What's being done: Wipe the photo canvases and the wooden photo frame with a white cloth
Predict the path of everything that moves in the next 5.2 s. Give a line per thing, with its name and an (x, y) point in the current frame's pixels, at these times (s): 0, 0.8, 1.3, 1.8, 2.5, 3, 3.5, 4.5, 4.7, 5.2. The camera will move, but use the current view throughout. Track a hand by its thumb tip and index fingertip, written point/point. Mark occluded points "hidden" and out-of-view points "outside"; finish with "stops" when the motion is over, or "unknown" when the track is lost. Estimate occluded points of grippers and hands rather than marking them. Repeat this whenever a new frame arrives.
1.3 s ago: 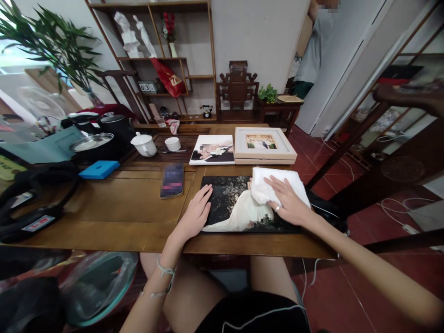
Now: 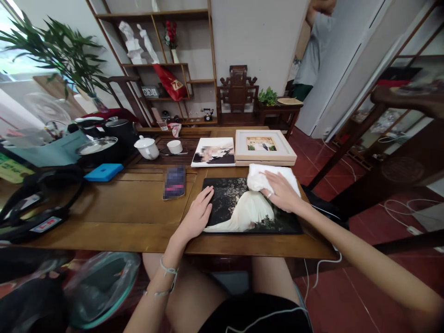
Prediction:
white cloth: (273, 181) (259, 183) (246, 222) (247, 183) (237, 216) (238, 183) (240, 178) (274, 185) (274, 184) (268, 198)
right hand: (262, 190)/(258, 177) (248, 192)/(244, 180) (242, 254)/(225, 227) (233, 200)/(229, 186) (216, 244)/(217, 224) (221, 180)/(224, 184) (234, 182)/(232, 179) (262, 191)/(257, 176) (264, 192)/(256, 176) (264, 213)/(248, 196)

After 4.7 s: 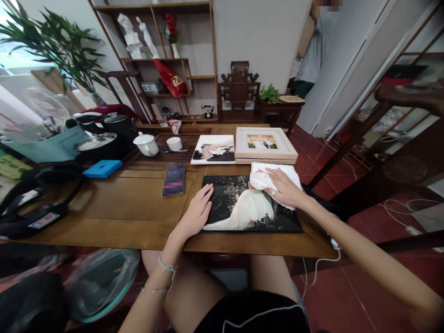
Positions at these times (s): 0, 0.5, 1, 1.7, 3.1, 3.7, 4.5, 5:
white cloth: (275, 182) (269, 197) (277, 193) (274, 189) (274, 183) (257, 193) (248, 183) (239, 215)
right hand: (265, 190)/(257, 174) (264, 212)/(248, 194) (268, 214)/(256, 195) (259, 207)/(252, 188) (260, 188)/(257, 176) (247, 207)/(238, 188) (233, 199)/(229, 182) (223, 227)/(218, 210)

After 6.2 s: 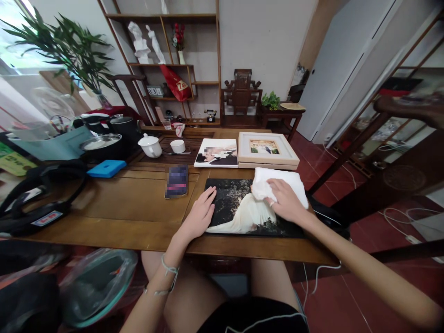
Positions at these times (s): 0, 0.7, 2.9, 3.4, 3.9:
white cloth: (280, 188) (243, 190) (290, 196) (288, 202) (288, 202)
large dark wedding photo canvas with white back: (253, 205) (253, 205) hidden (183, 253) (277, 165)
right hand: (263, 202)/(258, 192) (226, 209)/(221, 193) (272, 223)/(267, 199) (229, 265)/(212, 255) (263, 208)/(271, 196)

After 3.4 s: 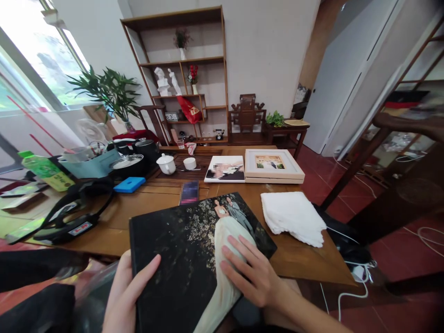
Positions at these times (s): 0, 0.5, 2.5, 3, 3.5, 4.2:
white cloth: (293, 216) (293, 216) (300, 225) (297, 225) (320, 205) (288, 216)
large dark wedding photo canvas with white back: (198, 259) (281, 180) (250, 219) (255, 221) stops
left hand: (158, 252)/(156, 240) (224, 219)/(221, 212) (223, 220)/(213, 212) (224, 219)/(216, 212) (228, 222)/(228, 207) (228, 221)/(229, 207)
right hand: (238, 277)/(222, 265) (269, 221)/(276, 209) (312, 206)/(291, 216) (310, 204)/(294, 220) (327, 194)/(321, 191) (288, 241)/(265, 215)

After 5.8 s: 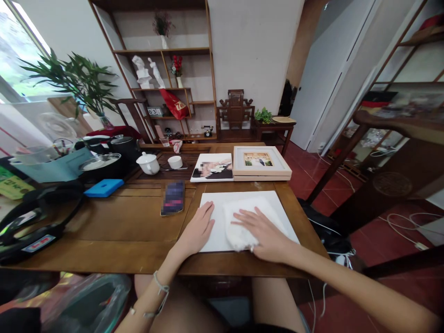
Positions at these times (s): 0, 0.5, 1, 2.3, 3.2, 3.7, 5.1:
white cloth: (251, 222) (239, 221) (241, 200) (249, 196) (274, 196) (278, 225) (268, 210)
right hand: (253, 244)/(232, 225) (229, 255)/(215, 230) (223, 219)/(221, 202) (244, 205)/(240, 201) (261, 202)/(255, 190) (269, 236)/(257, 216) (254, 226)/(246, 207)

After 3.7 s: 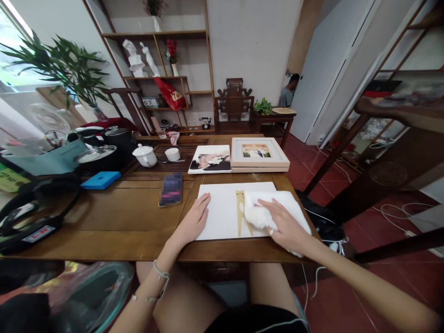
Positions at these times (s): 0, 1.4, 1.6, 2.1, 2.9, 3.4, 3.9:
white cloth: (275, 215) (266, 200) (266, 185) (262, 214) (268, 213) (260, 211) (261, 185)
right hand: (265, 225)/(254, 207) (252, 215)/(244, 197) (254, 193)/(248, 181) (250, 234)/(238, 213) (259, 218)/(249, 201) (247, 217)/(241, 201) (247, 196)/(243, 183)

